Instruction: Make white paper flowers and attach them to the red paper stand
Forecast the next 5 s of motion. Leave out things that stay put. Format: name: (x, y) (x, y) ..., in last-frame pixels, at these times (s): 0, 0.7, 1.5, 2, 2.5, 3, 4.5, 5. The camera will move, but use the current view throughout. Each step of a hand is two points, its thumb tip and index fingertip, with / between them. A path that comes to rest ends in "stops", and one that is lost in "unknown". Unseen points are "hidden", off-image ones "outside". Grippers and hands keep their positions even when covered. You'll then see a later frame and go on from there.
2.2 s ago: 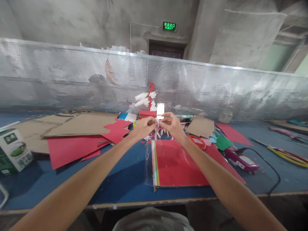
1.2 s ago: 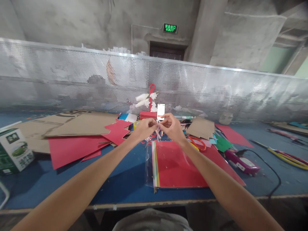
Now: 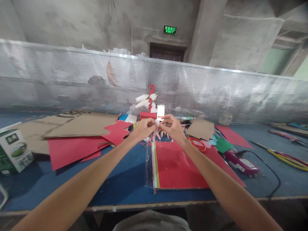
white paper strip: (157, 128) (157, 126) (157, 128) (157, 128) (158, 127) (158, 126) (146, 127) (157, 133)
white paper strip: hidden hidden hidden hidden hidden hidden (173, 141) (173, 151)
left hand: (156, 126)/(156, 127) (158, 126)/(157, 128) (158, 127)/(157, 129) (155, 127)/(155, 128) (160, 127)/(156, 128) (156, 127)/(154, 126) (149, 119)/(148, 123) (159, 134)/(154, 137)
right hand: (161, 125)/(163, 120) (159, 127)/(162, 121) (159, 127)/(162, 121) (159, 127)/(162, 120) (159, 126)/(161, 120) (160, 127)/(161, 121) (173, 142)/(171, 142) (162, 132)/(159, 127)

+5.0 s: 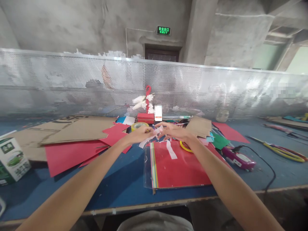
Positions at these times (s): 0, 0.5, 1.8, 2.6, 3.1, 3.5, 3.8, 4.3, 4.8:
white paper strip: (154, 134) (154, 131) (155, 133) (157, 129) (151, 130) (151, 132) (151, 133) (152, 134) (153, 131)
left hand: (156, 134)/(151, 138) (155, 133)/(153, 135) (154, 137)/(154, 137) (157, 134)/(158, 132) (154, 127)/(154, 126) (153, 128)/(153, 125) (151, 129)/(154, 127) stops
right hand: (159, 132)/(156, 128) (157, 130)/(157, 128) (157, 130)/(156, 131) (158, 131)/(157, 127) (155, 134)/(152, 125) (153, 134)/(153, 126) (155, 134)/(154, 127) (155, 134)/(153, 131) (154, 134)/(156, 135)

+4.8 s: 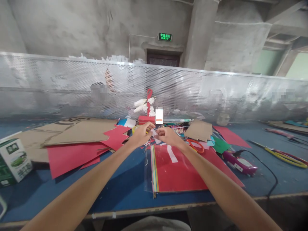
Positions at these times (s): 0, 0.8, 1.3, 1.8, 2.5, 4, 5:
left hand: (152, 132)/(155, 129) (151, 134)/(154, 132) (152, 135)/(154, 135) unknown
right hand: (155, 137)/(157, 138) (156, 135)/(156, 138) (156, 136)/(157, 138) (155, 139)/(152, 133) (155, 139)/(153, 135) (157, 132)/(157, 137) (156, 132)/(156, 133)

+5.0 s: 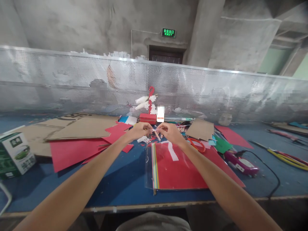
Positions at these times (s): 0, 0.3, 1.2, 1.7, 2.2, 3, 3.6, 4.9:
white paper strip: (172, 152) (172, 152) (172, 152) (172, 152) (172, 152) (172, 152) (161, 135) (157, 135)
left hand: (152, 132)/(152, 132) (152, 132)/(153, 132) (154, 133)/(153, 135) (152, 132)/(152, 134) (153, 133)/(153, 134) (148, 135)/(147, 132) (153, 130)/(151, 131) (155, 137)/(154, 139)
right hand: (157, 130)/(157, 131) (158, 127)/(161, 137) (156, 132)/(158, 138) (158, 129)/(159, 132) (158, 127)/(162, 137) (164, 139)/(165, 140) (157, 135)/(158, 135) (157, 139)/(157, 134)

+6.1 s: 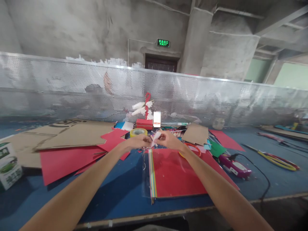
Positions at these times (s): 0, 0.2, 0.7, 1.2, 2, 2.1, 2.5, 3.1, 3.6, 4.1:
left hand: (152, 146)/(150, 147) (152, 145)/(150, 145) (153, 144)/(153, 144) (152, 142)/(152, 139) (155, 141)/(157, 138) (155, 141)/(158, 138) (154, 140)/(156, 139) (155, 136)/(154, 135) (153, 136)/(153, 137) (151, 139)/(152, 137)
right hand: (154, 141)/(155, 142) (154, 141)/(155, 141) (155, 137)/(156, 138) (155, 135)/(156, 137) (156, 136)/(157, 132) (156, 136)/(157, 132) (156, 141)/(155, 133) (153, 141)/(153, 134) (153, 142)/(153, 137) (153, 140)/(155, 141)

